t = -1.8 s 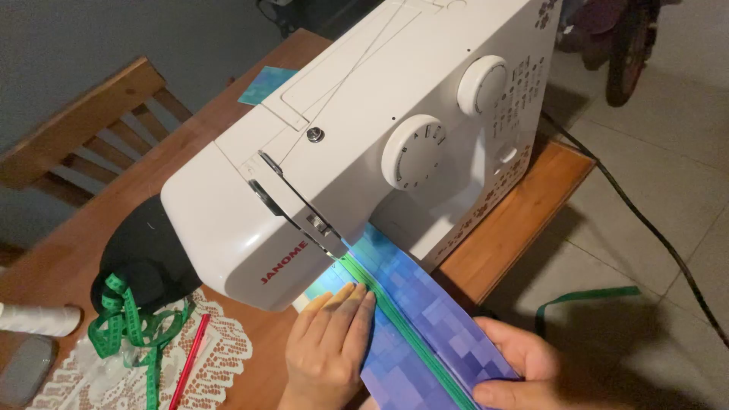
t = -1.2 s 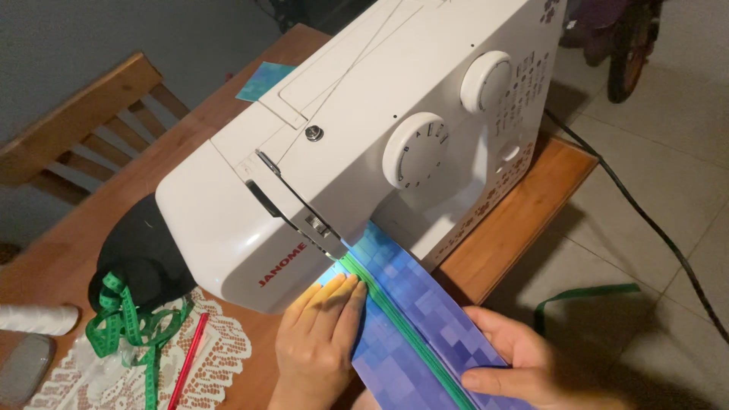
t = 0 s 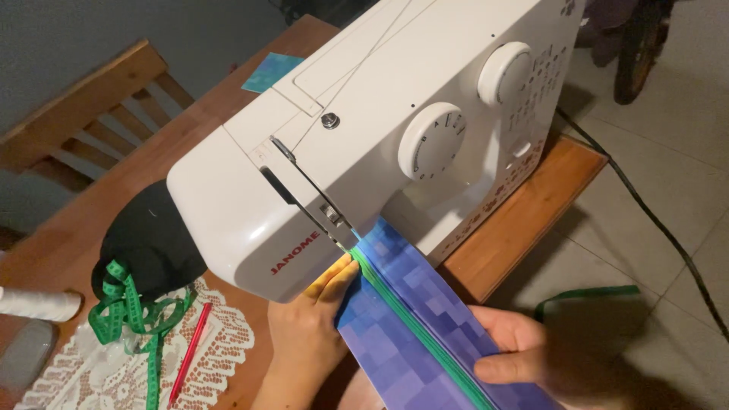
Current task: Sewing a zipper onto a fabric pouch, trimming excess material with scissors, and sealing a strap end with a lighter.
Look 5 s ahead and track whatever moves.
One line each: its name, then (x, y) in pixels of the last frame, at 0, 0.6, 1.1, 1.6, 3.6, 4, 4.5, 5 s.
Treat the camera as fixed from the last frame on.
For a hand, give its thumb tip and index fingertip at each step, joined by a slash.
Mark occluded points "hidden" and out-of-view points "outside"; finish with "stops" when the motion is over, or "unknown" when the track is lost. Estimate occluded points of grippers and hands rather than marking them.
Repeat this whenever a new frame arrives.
purple and teal fabric panel with green zipper: (410, 319) (408, 322) (404, 316) (404, 314) (400, 310) (399, 308) (395, 305) (394, 307)
left hand: (360, 292)/(355, 264) (361, 300)/(366, 281) (362, 299)/(366, 282) (369, 313)/(362, 273) (362, 307)/(363, 281) (348, 302)/(355, 272) (358, 314)/(346, 268) (351, 299)/(355, 278)
right hand: (476, 373)/(423, 330) (520, 371)/(486, 336) (506, 407)/(489, 402) (500, 403)/(477, 402) (486, 403)/(463, 390) (467, 394)/(462, 378) (437, 379)/(439, 372) (450, 382)/(440, 377)

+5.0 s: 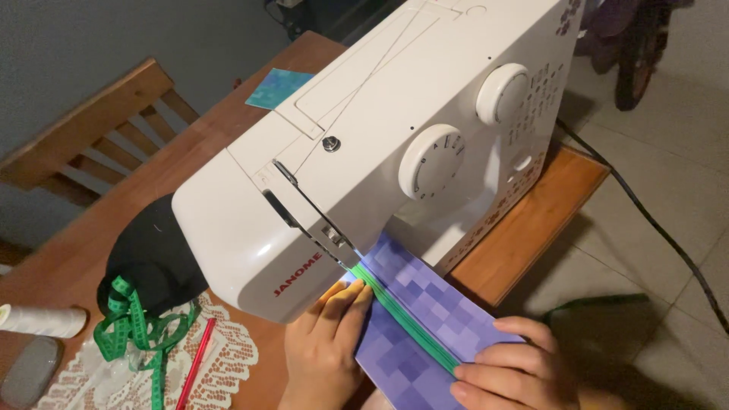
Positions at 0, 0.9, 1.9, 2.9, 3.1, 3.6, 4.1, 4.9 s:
purple and teal fabric panel with green zipper: (407, 317) (406, 316) (399, 310) (395, 304) (393, 305) (392, 301) (392, 299) (384, 291)
left hand: (364, 309)/(368, 289) (389, 334)/(385, 306) (388, 343)/(365, 288) (373, 314)/(374, 291) (387, 320)/(388, 309) (388, 315)/(387, 310) (375, 320)/(378, 297) (355, 326)/(362, 285)
right hand: (465, 393)/(455, 389) (458, 399)/(463, 383) (451, 379)/(443, 376) (448, 365)/(428, 358) (451, 374)/(432, 369) (447, 370)/(426, 367) (434, 360)/(417, 354) (412, 341)/(399, 336)

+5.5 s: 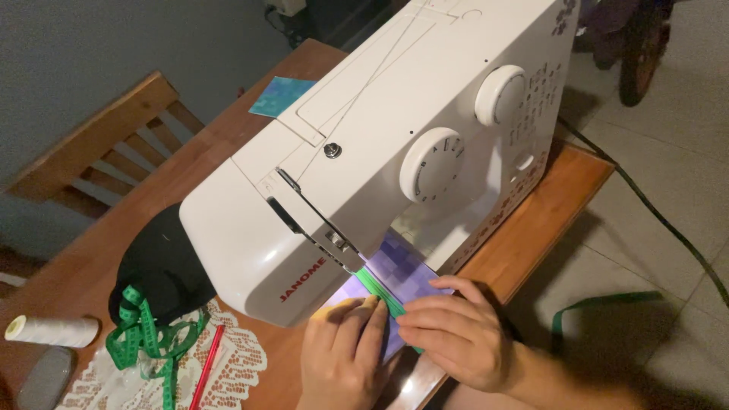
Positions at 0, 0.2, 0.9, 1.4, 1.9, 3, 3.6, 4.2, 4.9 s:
purple and teal fabric panel with green zipper: (379, 285) (379, 282) (379, 277) (384, 269) (385, 267) (374, 269) (239, 142) (230, 143) (227, 144)
left hand: (406, 339)/(383, 304) (423, 350)/(384, 304) (399, 331)/(375, 294) (387, 323)/(367, 284) (381, 316)/(367, 287) (353, 318)/(361, 291) (343, 306)/(343, 297) (326, 306)/(328, 302) (337, 300)/(318, 311)
right hand: (416, 336)/(402, 333) (418, 344)/(404, 339) (412, 334)/(397, 327) (400, 325)/(388, 318) (397, 316)/(382, 309) (371, 331)/(366, 294) (362, 332)/(362, 284) (473, 220)/(508, 174) (473, 219)/(520, 167)

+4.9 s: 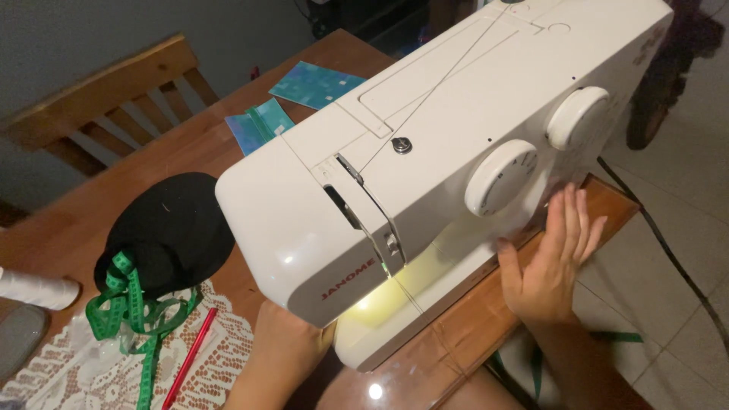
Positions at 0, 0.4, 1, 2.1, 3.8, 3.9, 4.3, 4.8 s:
purple and teal fabric panel with green zipper: (257, 124) (253, 122) (241, 132) (251, 202) (242, 261) (228, 273) (178, 324) (187, 344)
left hand: (346, 303)/(324, 312) (300, 266)/(268, 235) (302, 221)/(305, 218) (276, 229)/(265, 223) (199, 333)/(187, 294) (166, 357)/(159, 310) outside/(118, 377) outside/(144, 402)
right hand: (502, 242)/(560, 197) (439, 255)/(443, 247) (403, 268)/(417, 274) (606, 1)/outside outside outside outside outside

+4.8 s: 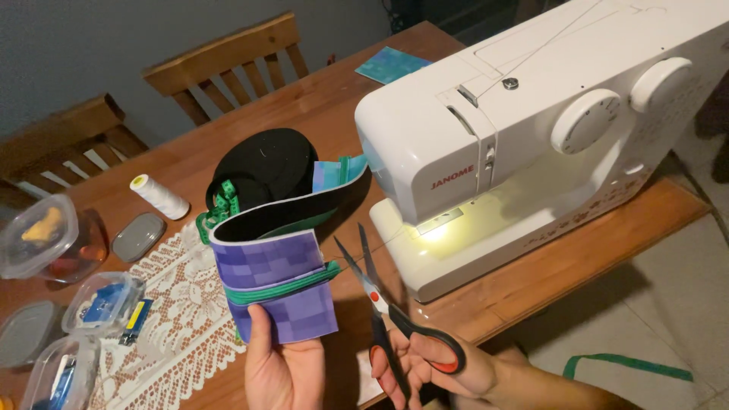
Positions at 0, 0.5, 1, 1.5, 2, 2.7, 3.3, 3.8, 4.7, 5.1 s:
purple and teal fabric panel with green zipper: (282, 251) (279, 257) (260, 282) (284, 297) (334, 280) (337, 286) (339, 290) (339, 285) (318, 288) (327, 297)
black and red scissors: (380, 303) (398, 280) (424, 368) (400, 341) (377, 321) (389, 405) outside (343, 408) outside outside
left hand: (247, 307)/(260, 274) (252, 315)/(256, 284) (235, 342)/(217, 311) (261, 378)/(241, 334) outside outside outside outside outside outside
right hand: (417, 338)/(378, 371) (409, 311)/(398, 340) (451, 408)/(442, 391) (412, 403)/(409, 382) (366, 365)/(379, 352) (472, 390)/(451, 357) (412, 403)/(411, 375) (418, 385)/(415, 362) outside outside

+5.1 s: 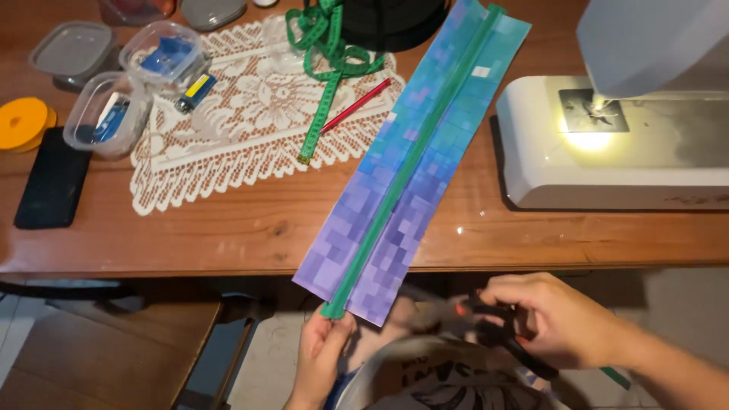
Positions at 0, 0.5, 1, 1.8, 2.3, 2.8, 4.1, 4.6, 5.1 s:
purple and teal fabric panel with green zipper: (412, 159) (405, 155) (411, 160) (406, 169) (371, 178) hidden (314, 207) (332, 185) (332, 185)
black and red scissors: (465, 310) (408, 315) (395, 316) (398, 336) (454, 338) (476, 330) (342, 147) (271, 114) (270, 109)
left hand: (351, 313)/(355, 306) (323, 305)/(329, 310) (333, 314)/(337, 316) (278, 355)/(275, 319) (272, 296)/(262, 290) unknown
right hand: (477, 342)/(492, 333) (449, 333)/(445, 324) (401, 340)/(416, 311) (440, 354)/(432, 327) (502, 345)/(499, 333) (509, 336)/(517, 332) (380, 167)/(375, 143) (299, 121)/(291, 108) (293, 118)/(292, 113)

